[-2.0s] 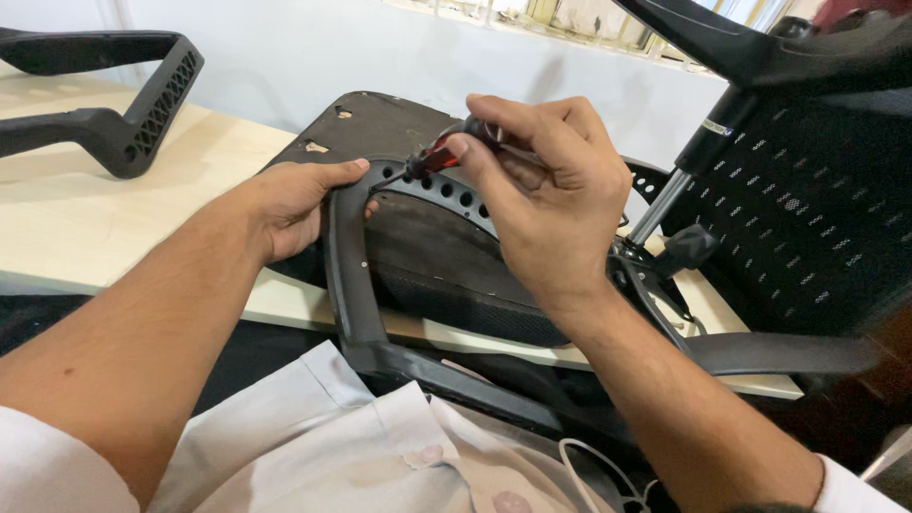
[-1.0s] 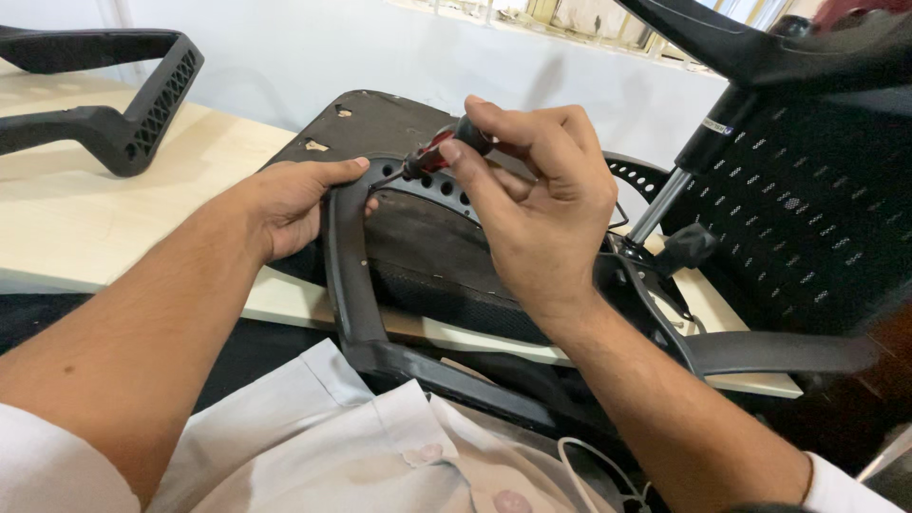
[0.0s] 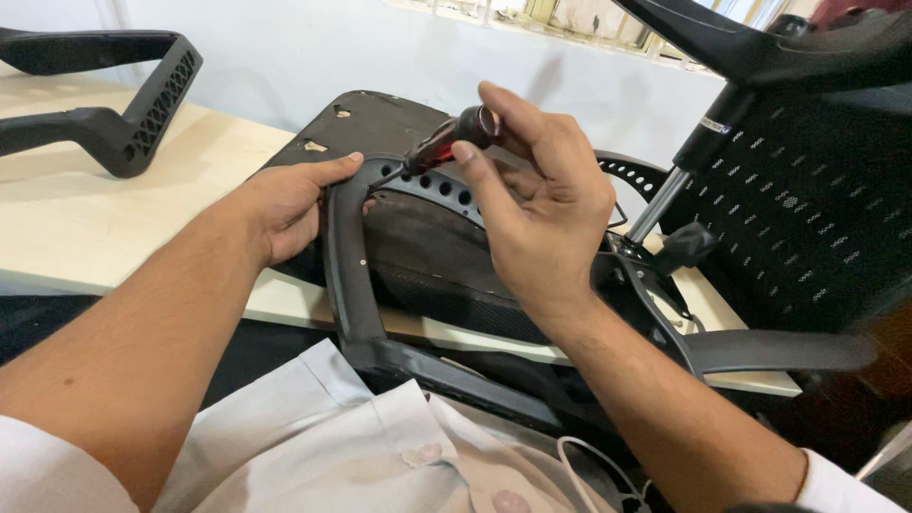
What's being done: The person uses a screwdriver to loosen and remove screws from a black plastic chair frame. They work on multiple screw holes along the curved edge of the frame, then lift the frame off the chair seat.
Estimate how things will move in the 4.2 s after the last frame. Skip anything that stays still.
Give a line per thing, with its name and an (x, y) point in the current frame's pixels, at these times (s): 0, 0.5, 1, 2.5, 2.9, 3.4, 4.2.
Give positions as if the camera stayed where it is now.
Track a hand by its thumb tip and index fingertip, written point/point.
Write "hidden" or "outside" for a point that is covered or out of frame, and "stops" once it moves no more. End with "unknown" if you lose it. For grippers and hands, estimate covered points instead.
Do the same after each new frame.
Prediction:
right hand: (464, 151)/(476, 100) (468, 155)/(474, 102) (480, 150)/(494, 99) (471, 152)/(483, 102) (474, 157)/(477, 107) (479, 152)/(488, 104) (484, 142)/(488, 85)

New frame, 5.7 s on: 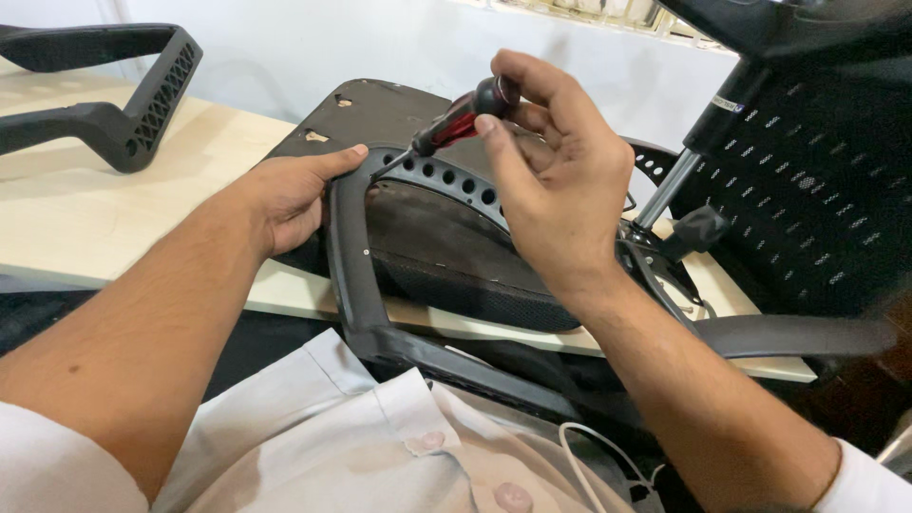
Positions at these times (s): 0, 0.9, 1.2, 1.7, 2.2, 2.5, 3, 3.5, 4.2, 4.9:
left hand: (358, 146)/(371, 167) (366, 162)/(372, 176) stops
right hand: (489, 125)/(510, 59) (507, 118)/(521, 64) (495, 121)/(507, 86) (491, 125)/(508, 84) (495, 123)/(508, 82) (501, 124)/(513, 72) (508, 118)/(517, 69) (496, 121)/(502, 84) (488, 111)/(497, 57) (479, 113)/(496, 61)

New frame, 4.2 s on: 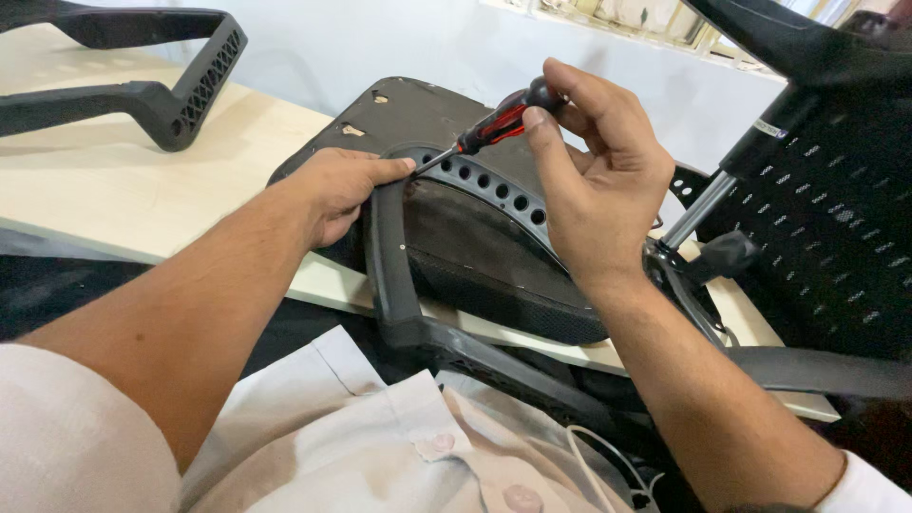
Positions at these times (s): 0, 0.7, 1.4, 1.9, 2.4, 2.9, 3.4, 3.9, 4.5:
red and black screwdriver: (489, 130) (489, 130) (528, 109) (538, 101) (524, 110) (496, 120) (490, 149) (489, 143) (479, 143)
black plastic armrest frame with round holes: (390, 261) (388, 262) (409, 257) (418, 255) (414, 256) (401, 258) (397, 255) (402, 257) (404, 255)
left hand: (410, 164)/(411, 178) (407, 162)/(406, 176) (424, 151)/(425, 165) (424, 160)/(432, 166) (420, 163)/(430, 161) (400, 168)/(404, 163) (396, 172)/(402, 166) (398, 174)/(406, 170) (402, 173)/(408, 170)
right hand: (534, 119)/(550, 67) (525, 120)/(547, 71) (581, 83)/(602, 48) (596, 66)/(635, 28) (572, 85)/(615, 52) (537, 106)/(554, 74) (521, 118)/(517, 142) (505, 108)/(504, 124) (488, 126)/(503, 141)

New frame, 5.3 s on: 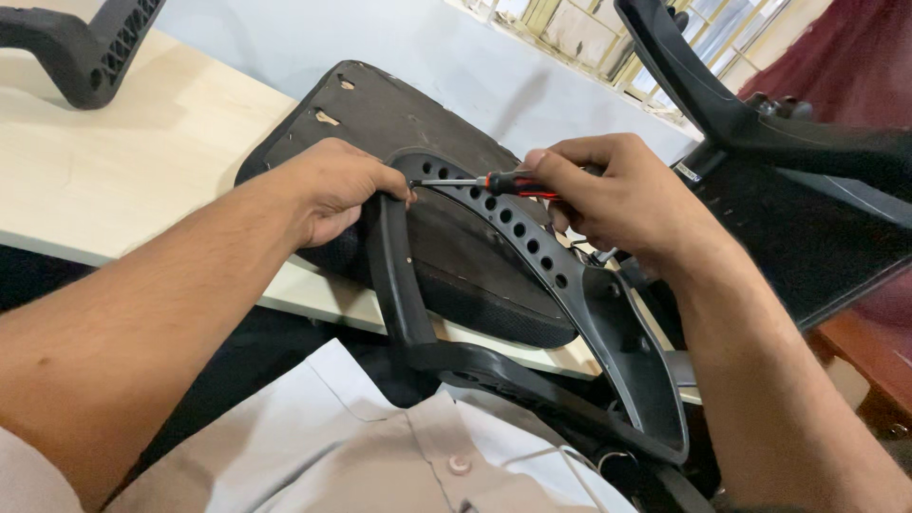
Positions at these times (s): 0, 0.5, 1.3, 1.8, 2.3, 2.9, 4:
red and black screwdriver: (513, 182) (512, 186) (508, 183) (511, 185) (511, 179) (516, 192) (533, 186)
left hand: (405, 187)/(410, 192) (407, 188)/(410, 190) (411, 193)/(409, 192) (411, 194)/(410, 192) (412, 195)/(408, 192) (410, 199)/(410, 194) (414, 206)/(415, 200)
right hand: (537, 169)/(536, 184) (530, 161)/(535, 176) (527, 173)/(532, 172) (527, 156)/(530, 180) (524, 181)/(540, 165) (546, 160)/(536, 191) (534, 198)/(536, 179)

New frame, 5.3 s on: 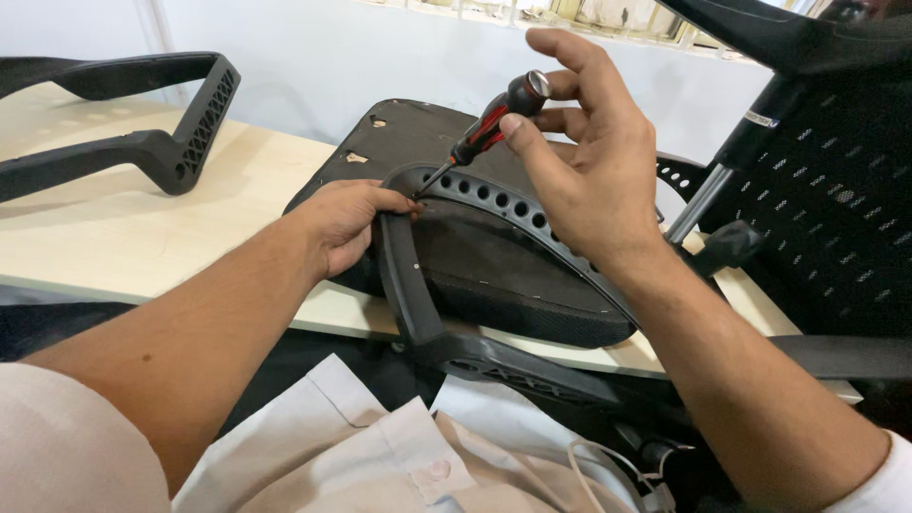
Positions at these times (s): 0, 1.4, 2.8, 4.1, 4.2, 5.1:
right hand: (514, 126)/(527, 48) (512, 116)/(519, 67) (530, 118)/(533, 70) (527, 112)/(538, 65) (534, 115)/(539, 67) (522, 123)/(530, 65)

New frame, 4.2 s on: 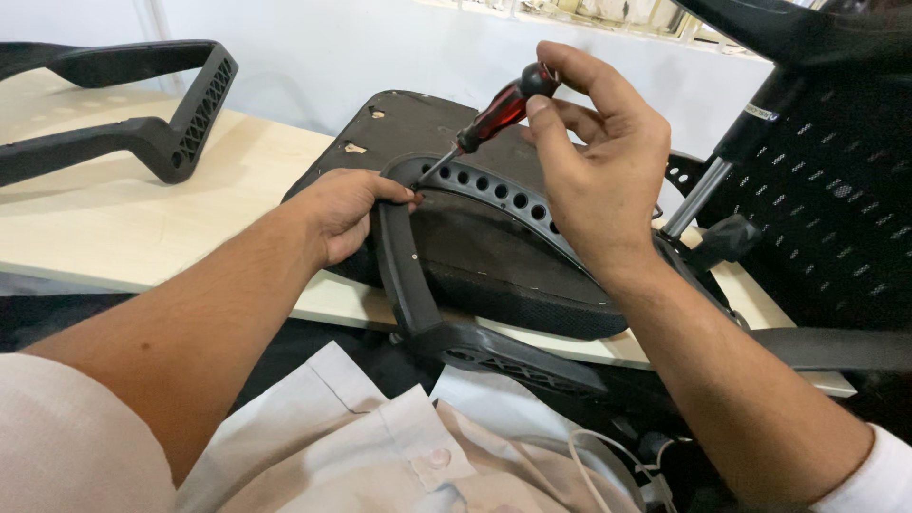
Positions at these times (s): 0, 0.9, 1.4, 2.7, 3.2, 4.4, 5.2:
right hand: (534, 104)/(539, 56) (522, 113)/(530, 54) (527, 117)/(531, 68) (531, 114)/(534, 60) (532, 114)/(537, 60) (517, 111)/(530, 71) (518, 114)/(528, 73)

